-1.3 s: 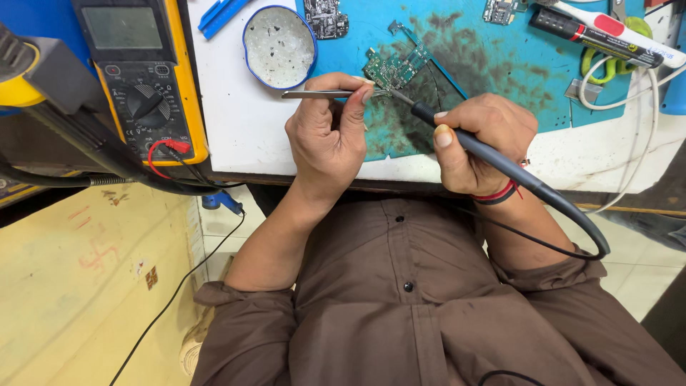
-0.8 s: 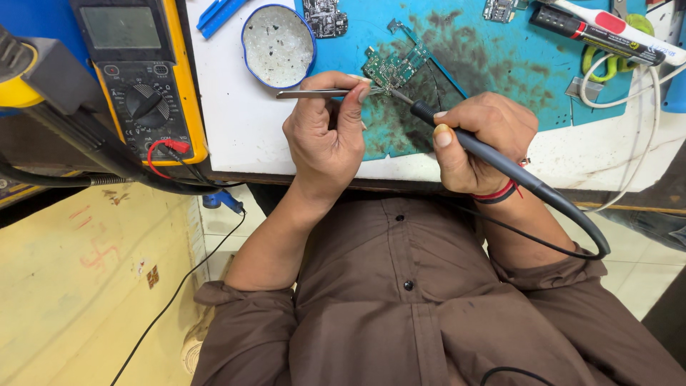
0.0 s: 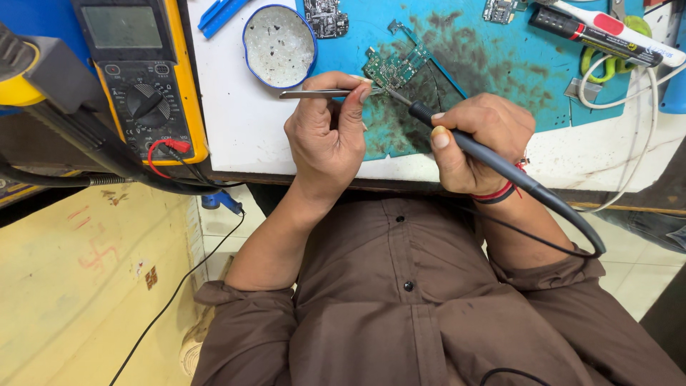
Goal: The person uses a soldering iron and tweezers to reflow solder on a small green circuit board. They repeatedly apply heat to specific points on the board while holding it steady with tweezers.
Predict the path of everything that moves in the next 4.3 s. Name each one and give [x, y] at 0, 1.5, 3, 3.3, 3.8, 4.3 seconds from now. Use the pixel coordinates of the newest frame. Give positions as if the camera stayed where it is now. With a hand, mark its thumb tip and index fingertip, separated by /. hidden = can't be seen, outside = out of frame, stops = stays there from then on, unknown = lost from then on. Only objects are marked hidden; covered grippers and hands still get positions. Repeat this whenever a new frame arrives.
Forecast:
metal tweezers: [330, 93] [325, 121] [332, 96] stops
left hand: [365, 89]/[355, 83] [359, 112]/[350, 100] [371, 89]/[364, 83] stops

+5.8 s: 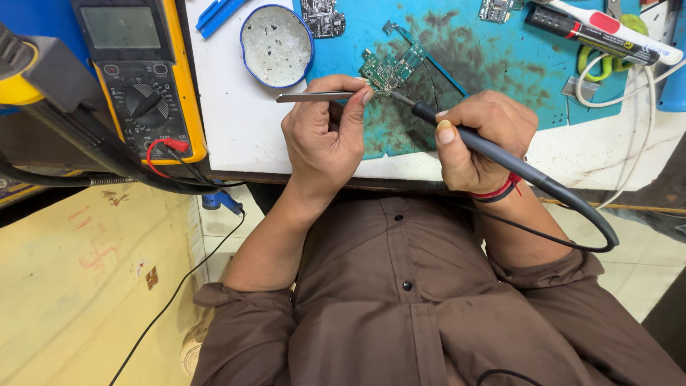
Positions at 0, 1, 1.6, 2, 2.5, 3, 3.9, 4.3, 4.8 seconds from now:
grey soldering iron: [487, 149] [492, 149] [489, 148] [488, 148] [495, 146] [492, 146] [493, 146] [525, 104] [489, 144]
metal tweezers: [327, 96] [334, 101] [335, 101] [335, 101] [340, 106] stops
left hand: [368, 90]/[361, 86] [372, 94]/[365, 86] [373, 93]/[366, 87] [373, 93]/[366, 87] [377, 96]/[372, 85] stops
right hand: [441, 119]/[451, 121] [448, 121]/[459, 122] [444, 118]/[455, 119] [445, 119]/[454, 120] [453, 117]/[462, 117] [447, 115]/[458, 117] [450, 115]/[459, 117] [500, 109]/[513, 78] [446, 120]/[457, 111]

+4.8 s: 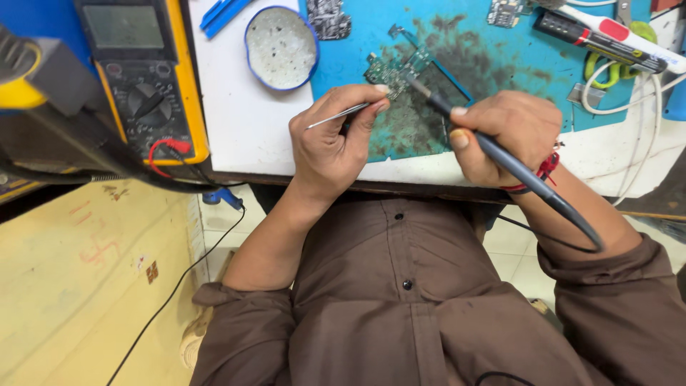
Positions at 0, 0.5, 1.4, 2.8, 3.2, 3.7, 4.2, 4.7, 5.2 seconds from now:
grey soldering iron: [492, 149] [497, 157] [495, 157] [496, 154] [497, 141] [495, 122] [495, 119] [495, 124] [513, 113]
metal tweezers: [347, 112] [350, 116] [350, 116] [348, 114] [347, 112] [306, 134] [235, 57] [230, 65] [324, 84]
left hand: [381, 101]/[380, 91] [386, 106]/[384, 96] [386, 106]/[381, 96] [385, 104]/[381, 96] [383, 102]/[381, 93] [343, 116]/[334, 107] [268, 36]/[256, 24] [260, 43]/[251, 36] [364, 83]/[359, 76]
right hand: [450, 123]/[461, 115] [456, 125]/[466, 125] [452, 127]/[460, 126] [454, 125]/[463, 124] [462, 118]/[469, 110] [456, 98]/[464, 93] [452, 90]/[461, 91] [452, 95]/[462, 91] [470, 103]/[473, 83]

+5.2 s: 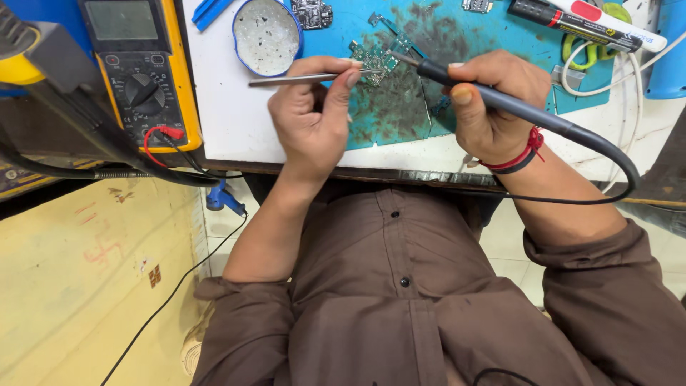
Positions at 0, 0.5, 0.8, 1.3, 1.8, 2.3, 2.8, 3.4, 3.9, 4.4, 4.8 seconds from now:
grey soldering iron: [496, 99] [497, 116] [492, 115] [491, 116] [492, 117] [491, 119] [496, 118] [498, 101] [497, 123] [494, 119] [497, 113]
metal tweezers: [313, 77] [324, 80] [327, 80] [322, 80] [323, 79] [323, 79] [324, 79] [324, 65] [323, 68] [323, 70] [328, 69]
left hand: [352, 75]/[347, 69] [362, 74]/[358, 70] [364, 74]/[360, 70] [361, 71]/[357, 69] [363, 72]/[357, 70] [363, 72]/[357, 70] [362, 71]/[358, 69] [362, 62]/[356, 59] stops
right hand: [454, 90]/[457, 72] [448, 94]/[459, 94] [442, 92]/[454, 92] [441, 93]/[454, 93] [442, 93]/[455, 93] [441, 94]/[454, 94] [451, 96]/[459, 91] [446, 81]/[458, 70] [439, 106]/[449, 99] [439, 102]/[447, 97] [441, 93]/[452, 90]

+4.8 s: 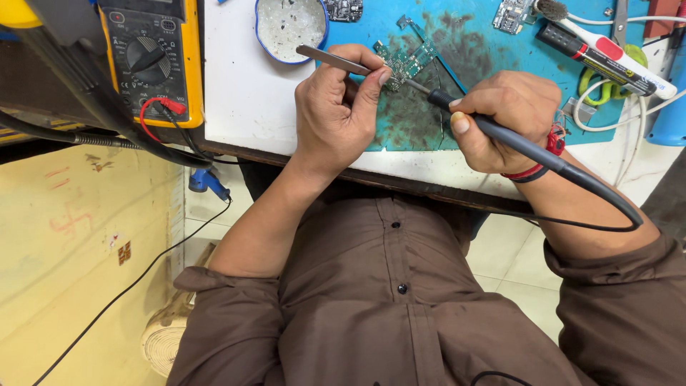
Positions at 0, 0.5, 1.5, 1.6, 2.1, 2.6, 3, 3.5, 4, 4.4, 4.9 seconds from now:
grey soldering iron: [505, 135] [503, 138] [502, 141] [502, 141] [501, 140] [500, 142] [508, 143] [514, 135] [510, 142] [512, 93] [544, 72]
right hand: [453, 107]/[465, 106] [453, 110]/[461, 109] [451, 116]/[461, 112] [452, 113]/[460, 111] [449, 114]/[458, 113] [450, 114]/[461, 113] [459, 114]/[468, 110] [467, 105]/[481, 102] [460, 117]/[471, 117] [478, 66]/[490, 57] [512, 37]/[510, 59]

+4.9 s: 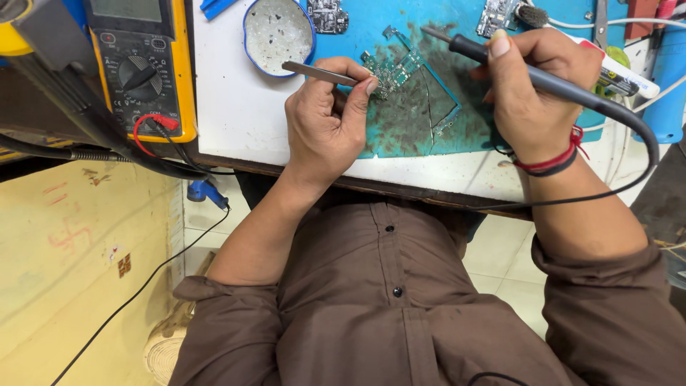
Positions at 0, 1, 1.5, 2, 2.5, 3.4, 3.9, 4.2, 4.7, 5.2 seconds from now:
grey soldering iron: [531, 75] [480, 128] [487, 155] [485, 155] stops
right hand: [498, 42]/[497, 63] [435, 113]/[457, 93] [426, 129]/[442, 119] stops

